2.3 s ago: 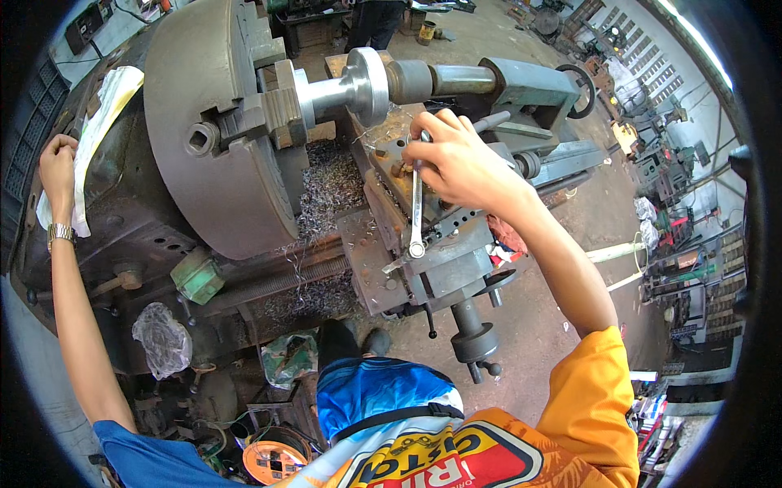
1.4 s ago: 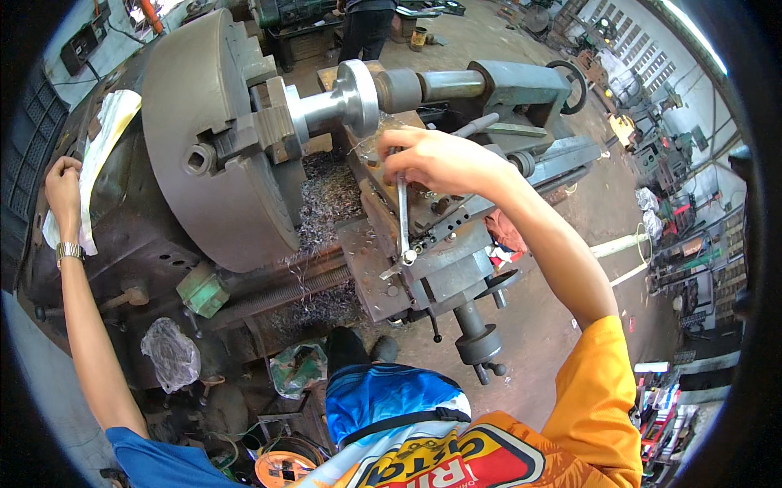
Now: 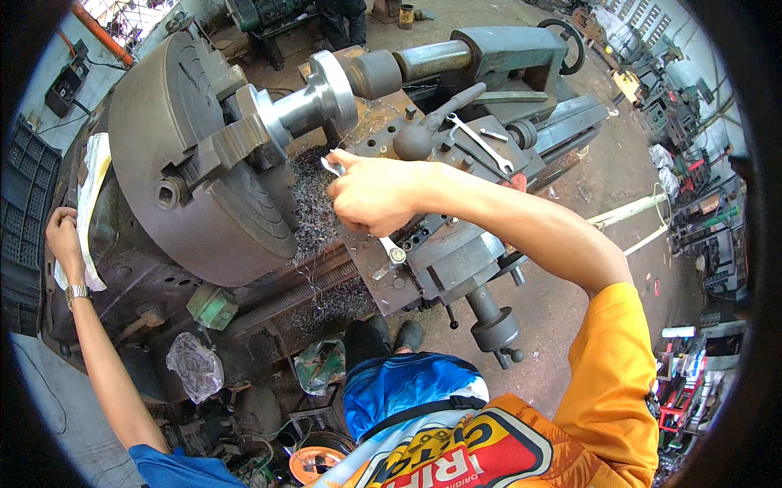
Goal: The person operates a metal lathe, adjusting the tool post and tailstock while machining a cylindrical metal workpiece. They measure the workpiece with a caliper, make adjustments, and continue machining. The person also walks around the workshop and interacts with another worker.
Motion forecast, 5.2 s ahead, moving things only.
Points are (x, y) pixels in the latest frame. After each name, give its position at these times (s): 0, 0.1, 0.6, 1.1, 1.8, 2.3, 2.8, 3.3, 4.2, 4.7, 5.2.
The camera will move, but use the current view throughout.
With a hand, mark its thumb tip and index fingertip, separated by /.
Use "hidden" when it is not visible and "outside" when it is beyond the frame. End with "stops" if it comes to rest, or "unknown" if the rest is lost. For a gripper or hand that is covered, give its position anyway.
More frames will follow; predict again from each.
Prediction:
silver combination wrench: (364, 210) (364, 209) (357, 213) (350, 212) (483, 290) (513, 331) (499, 321) (501, 319) stops
left hand: (67, 220)/(73, 215) (67, 220)/(72, 215) (67, 220)/(73, 215) (66, 220)/(71, 216) (62, 222)/(64, 214) (102, 344)/(110, 333) (373, 260)/(356, 259) (376, 258)/(358, 256) (362, 260)/(351, 259) (353, 259)/(346, 258) (361, 259)/(353, 260)
right hand: (376, 223)/(372, 224) (375, 223)/(373, 219) (362, 230)/(358, 222) (367, 204)/(352, 204) (446, 264)/(446, 249) (508, 333)/(514, 324) (486, 334)/(511, 315) stops

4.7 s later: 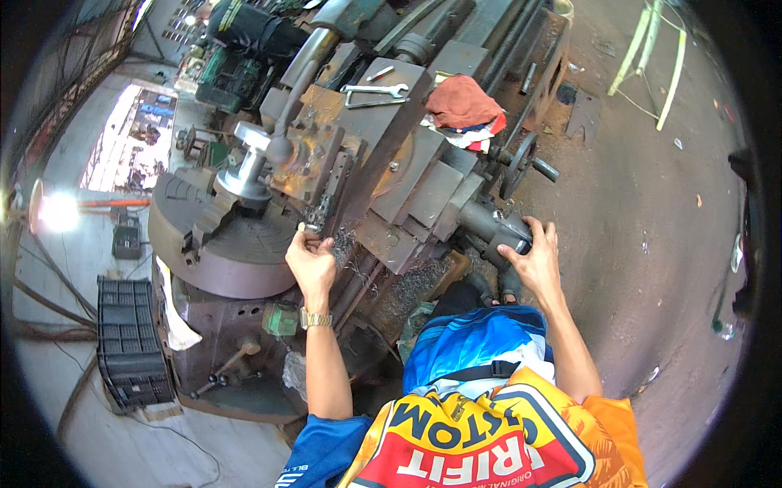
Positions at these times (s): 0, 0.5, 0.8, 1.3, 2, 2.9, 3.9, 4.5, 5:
silver combination wrench: (514, 231) (517, 226) (517, 225) (526, 217) (529, 217) (556, 234) (538, 296) (478, 329) (520, 165)
left hand: (328, 242)/(319, 244) (331, 239)/(322, 243) (334, 238)/(325, 242) (331, 339)/(321, 307) (287, 478)/(266, 469) (517, 301)/(516, 273) (504, 301)/(495, 281) (432, 322)/(426, 307) (494, 301)/(489, 285)
right hand: (503, 250)/(527, 221) (508, 249)/(531, 220) (507, 249)/(530, 220) (513, 247)/(538, 218) (521, 243)/(545, 219) (558, 253)/(557, 235) (562, 295)/(560, 287) (507, 325)/(507, 311) (555, 173)/(540, 171)

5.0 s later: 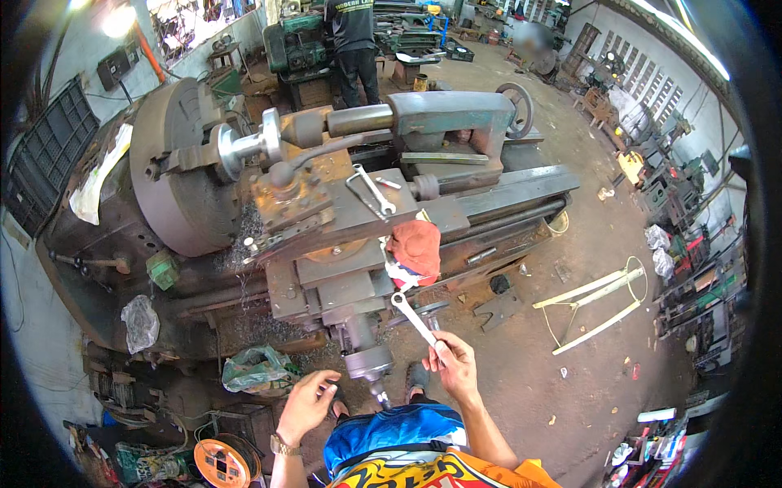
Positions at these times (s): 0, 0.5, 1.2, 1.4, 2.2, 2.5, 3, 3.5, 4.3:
silver combination wrench: (419, 325) (432, 238) (411, 244) stops
ball-hub locking lever: (319, 150) (319, 150) (319, 150) (319, 150) (320, 167) (319, 164) (323, 165) (326, 166) (333, 164)
left hand: (335, 390)/(338, 378) (411, 420)/(399, 406) (371, 399)/(369, 391) (340, 380)/(340, 371) (265, 227)/(268, 220) (265, 231)/(271, 227) (269, 231)/(276, 226) (273, 224)/(278, 222) (277, 220)/(280, 219)
right hand: (438, 343)/(429, 334) (430, 257)/(432, 240) (455, 263)/(455, 252) (487, 251)/(481, 252) (383, 143)/(372, 149) (386, 134)/(377, 138) (378, 119)/(365, 123) stops

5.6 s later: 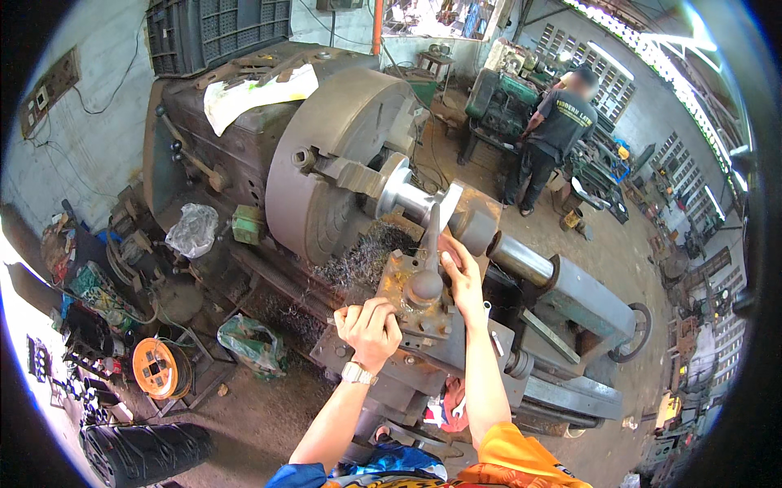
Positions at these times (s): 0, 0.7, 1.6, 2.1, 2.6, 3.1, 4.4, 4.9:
ball-hub locking lever: (431, 243) (433, 244) (434, 249) (457, 277) (447, 254) stops
left hand: (385, 309)/(391, 312) (385, 259)/(394, 256) (381, 277)/(380, 261) (376, 291)/(382, 264) (376, 292)/(386, 269) (377, 292)/(386, 270) (378, 284)/(393, 265) (379, 284)/(393, 266)
right hand: (443, 256)/(443, 241) (448, 324)/(452, 311) (438, 240)/(438, 230) (470, 277)/(483, 272) (467, 215)/(465, 225) (463, 276)/(448, 276) (495, 277)/(479, 269) (507, 252)/(499, 248)

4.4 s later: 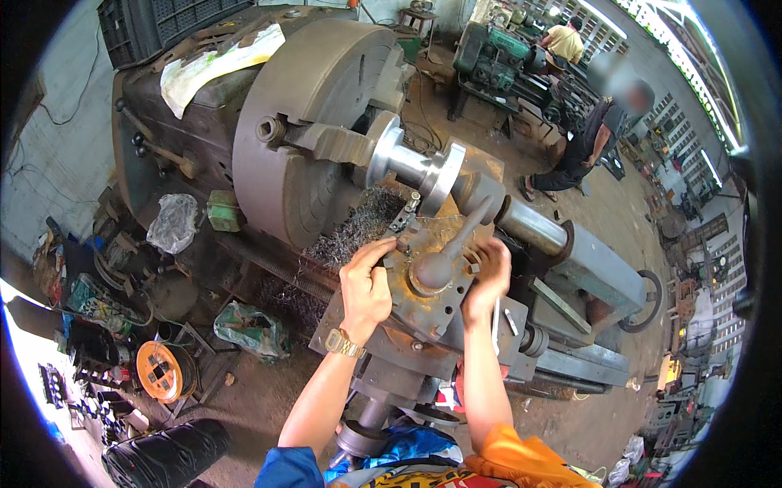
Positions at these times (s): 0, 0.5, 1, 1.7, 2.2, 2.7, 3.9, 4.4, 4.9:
square rusty tool post with cutting tool: (429, 282) (430, 282) (429, 280) (420, 273) (451, 271) (430, 288) (429, 291) (428, 287) (435, 288)
ball-hub locking lever: (464, 232) (464, 232) (478, 256) (466, 251) (477, 244) (479, 262) (477, 268) stops
square metal tube: (562, 306) (562, 306) (562, 306) (562, 306) (562, 306) (562, 306) (546, 297) (561, 315) (550, 293)
left hand: (376, 269)/(391, 244) (377, 269)/(391, 245) (375, 268)/(390, 244) (368, 254)/(381, 236) (447, 264)/(440, 236) (438, 267)/(447, 239) (408, 277)/(432, 255) stops
right hand: (507, 250)/(488, 241) (521, 222)/(511, 217) (506, 253)/(515, 244) (459, 254)/(483, 241) (468, 239)/(491, 230) (467, 255)/(499, 255) (563, 324)/(570, 314) (576, 340)/(584, 330) (569, 315)/(578, 301)

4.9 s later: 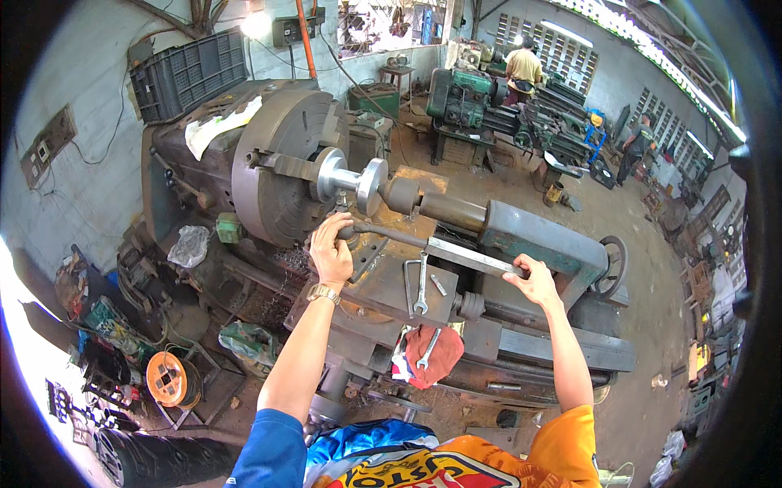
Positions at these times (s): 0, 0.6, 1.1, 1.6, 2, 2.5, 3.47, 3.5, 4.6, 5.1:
square metal tube: (475, 259) (465, 259) (472, 259) (476, 264) (481, 272) (480, 281) (524, 296) (523, 295) (513, 281) hidden
left hand: (339, 242)/(349, 223) (341, 241)/(352, 223) (345, 241)/(354, 223) (348, 241)/(356, 222) (353, 242)/(359, 223) (356, 242)/(362, 223) (339, 246)/(350, 226) (339, 246)/(350, 226) (341, 246)/(355, 226) (334, 262)/(343, 235)
right hand: (503, 278)/(515, 267) (489, 280)/(513, 293) (487, 279)/(515, 291) (488, 286)/(517, 302) (489, 293)/(517, 310) (485, 305)/(516, 325) (535, 318)/(549, 325) (535, 316)/(549, 322) (533, 297)/(538, 285) (435, 249)/(437, 238)

